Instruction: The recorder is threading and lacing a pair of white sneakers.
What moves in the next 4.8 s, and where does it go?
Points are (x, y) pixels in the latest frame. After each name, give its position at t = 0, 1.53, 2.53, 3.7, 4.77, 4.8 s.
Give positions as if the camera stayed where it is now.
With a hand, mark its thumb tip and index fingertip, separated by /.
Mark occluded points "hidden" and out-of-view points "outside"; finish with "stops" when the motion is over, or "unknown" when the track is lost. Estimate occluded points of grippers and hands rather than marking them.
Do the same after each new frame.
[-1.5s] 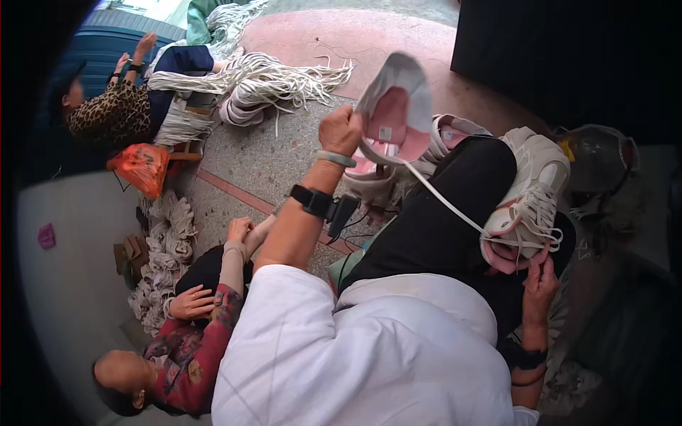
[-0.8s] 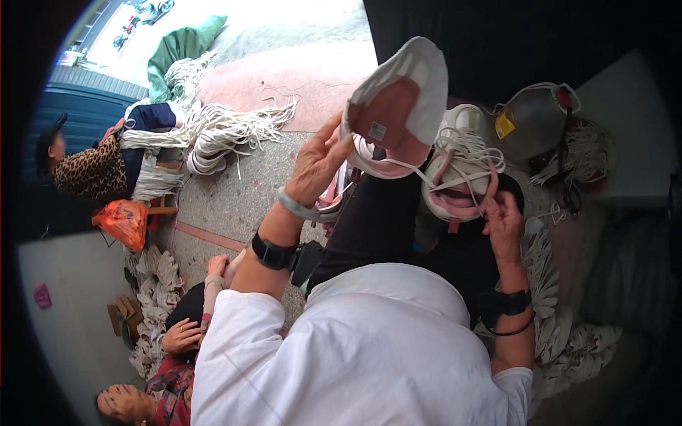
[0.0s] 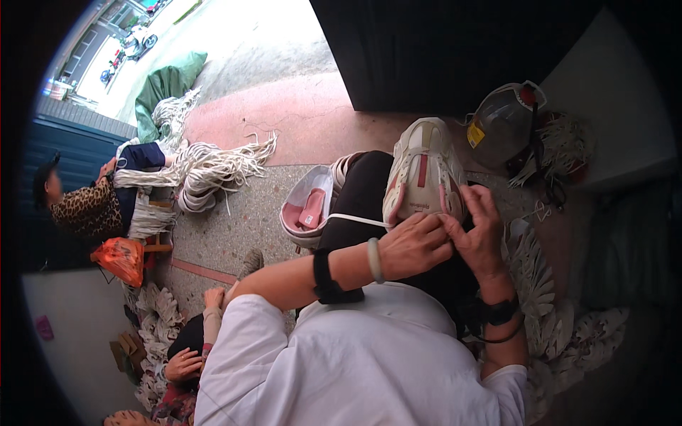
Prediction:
white and pink sneaker upper: (424, 179) (412, 189) (404, 196) (432, 209) (429, 189) (429, 190)
stack of laced sneaker uppers: (410, 136) (420, 141) (430, 146) (420, 140) stops
white flat shoelace: hidden hidden hidden (546, 187) (462, 189) (458, 185)
left hand: (435, 254)/(443, 248) (409, 198)/(411, 178) (383, 188)/(392, 167) (390, 163)/(390, 167) (427, 189)/(429, 188) (432, 189)/(434, 187)
right hand: (453, 213)/(467, 189) (434, 208)/(435, 201) (486, 277)/(483, 272) (604, 204)/(602, 208) (499, 188)/(498, 179) (480, 180)/(479, 168)

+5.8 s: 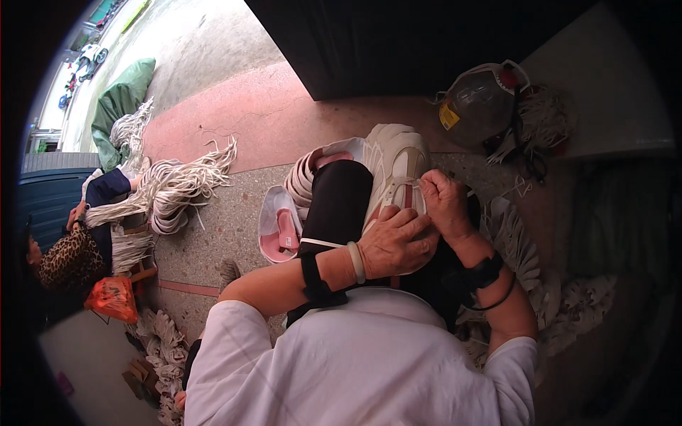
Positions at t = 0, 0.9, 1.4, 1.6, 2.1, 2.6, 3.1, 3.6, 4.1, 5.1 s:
white and pink sneaker upper: (405, 194) (406, 215) (407, 216) (408, 217) (409, 219) (408, 219) (408, 217) (409, 223) (406, 217) (403, 215)
left hand: (422, 258)/(436, 243) (396, 204)/(395, 188) (397, 205)/(391, 188) (398, 206)/(393, 188) (397, 207)/(394, 189) (398, 207)/(396, 189) (396, 202)/(396, 186) (402, 201)/(408, 191) (385, 191)/(384, 186) (181, 114)/(184, 109)
right hand: (421, 180)/(424, 183) (418, 185)/(419, 187) (419, 187)/(426, 191) (415, 190)/(422, 198) (420, 191)/(427, 198) (418, 194)/(422, 202) (424, 200)/(428, 199) (417, 192)/(416, 191) (428, 197)/(424, 192) (580, 207)/(578, 197)

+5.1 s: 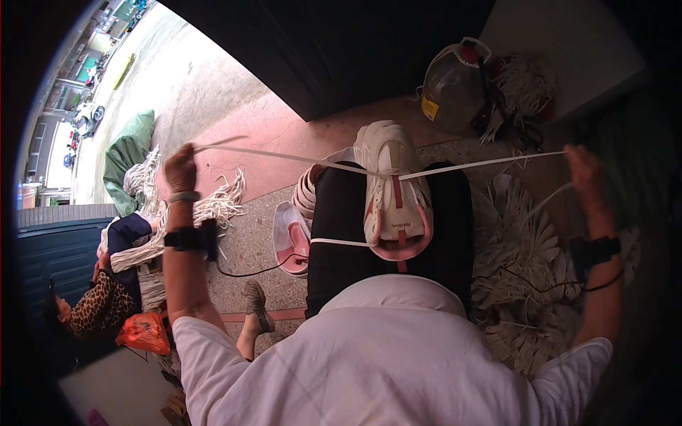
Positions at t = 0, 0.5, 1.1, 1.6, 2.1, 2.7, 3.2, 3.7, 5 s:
white flat shoelace: (394, 177) (414, 187) (428, 190) (398, 178) (404, 166) (402, 165) (379, 183) (351, 170) (361, 185)
left hand: (188, 149)/(190, 145) (305, 6)/(306, 4) (294, 25)/(291, 25) (313, 198)/(313, 209) (389, 198)/(401, 183) (391, 190)/(401, 172) (280, 173)/(289, 178) (337, 150)/(348, 142) (387, 198)/(392, 206)

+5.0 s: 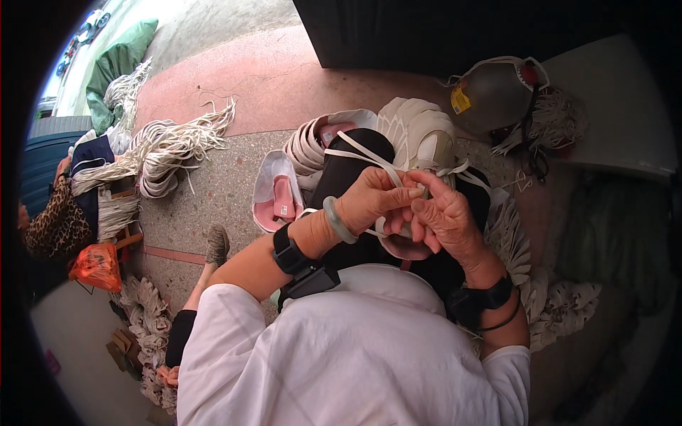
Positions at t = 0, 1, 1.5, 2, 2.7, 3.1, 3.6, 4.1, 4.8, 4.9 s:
white and pink sneaker upper: (421, 192) (417, 198) (419, 195) (419, 194) (420, 198) (416, 200) (413, 200) (409, 200) stops
white flat shoelace: (390, 168) (396, 160) (391, 143) (394, 144) (390, 140) (406, 151) (403, 145) (410, 153) (411, 160) (411, 161)
left hand: (415, 193)/(416, 202) (402, 172)/(401, 173) (408, 155)/(405, 155) (408, 161)/(406, 158) (416, 179)/(415, 152) (405, 183)/(405, 165) (396, 173)/(395, 157) (399, 174)/(403, 162) (407, 170)/(412, 156) (404, 170)/(411, 155)
right hand: (418, 203)/(405, 185) (421, 205)/(427, 179) (422, 200)/(432, 165) (421, 200)/(434, 164) (429, 197)/(434, 165) (424, 180)/(428, 162) (412, 172)/(424, 156) (416, 175)/(424, 163) (418, 169)/(423, 158) (417, 168)/(421, 157)

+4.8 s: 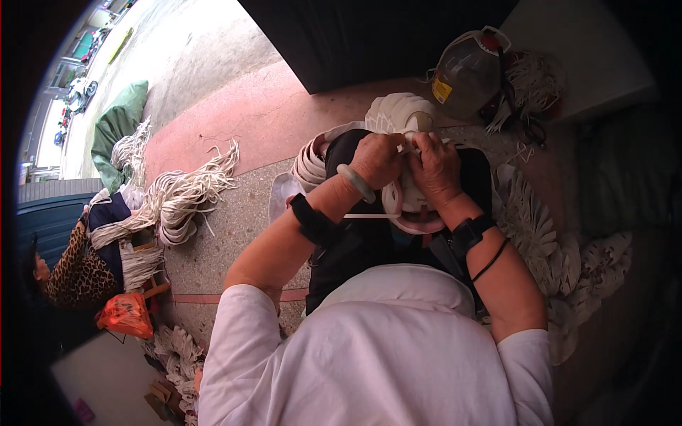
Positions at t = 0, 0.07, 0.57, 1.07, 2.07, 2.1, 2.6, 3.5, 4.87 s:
white flat shoelace: (405, 146) (404, 147) (405, 148) (404, 142) (419, 156) (422, 155) (427, 162) (412, 155) (436, 169)
left hand: (404, 156)/(405, 143) (401, 157)/(404, 142) (399, 159)/(405, 143) (394, 156)/(403, 153) (393, 161)/(389, 151) (392, 160)/(389, 150) (396, 156)/(402, 142) (376, 130)/(376, 146) (390, 157)/(392, 153)
right hand: (414, 153)/(414, 140) (412, 152)/(412, 140) (414, 151)/(413, 141) (410, 153)/(408, 152) (518, 223)/(520, 218) (509, 211)/(511, 202) (456, 185)/(452, 175) (455, 178)/(456, 180) (536, 233)/(536, 236)

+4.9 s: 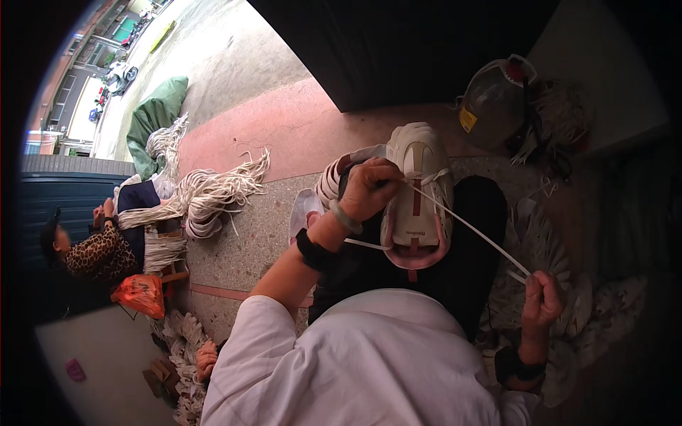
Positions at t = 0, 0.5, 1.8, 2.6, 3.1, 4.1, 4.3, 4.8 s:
white flat shoelace: (439, 204) (435, 204) (441, 183) (448, 191) (457, 183) (413, 186) (421, 181) (427, 190)
left hand: (398, 188)/(401, 184) (390, 172)/(395, 165) (438, 187)/(408, 132) (431, 190)/(429, 167) (434, 195)/(431, 190) (291, 206)/(291, 202) (390, 192)/(388, 182) (395, 225)/(387, 227)
right hand: (533, 276)/(532, 278) (532, 292)/(532, 290) (447, 194)/(450, 179) (454, 197)/(445, 179) (453, 192)/(438, 183) (453, 174)/(458, 161) (451, 165)/(455, 156) (466, 177)/(462, 175)

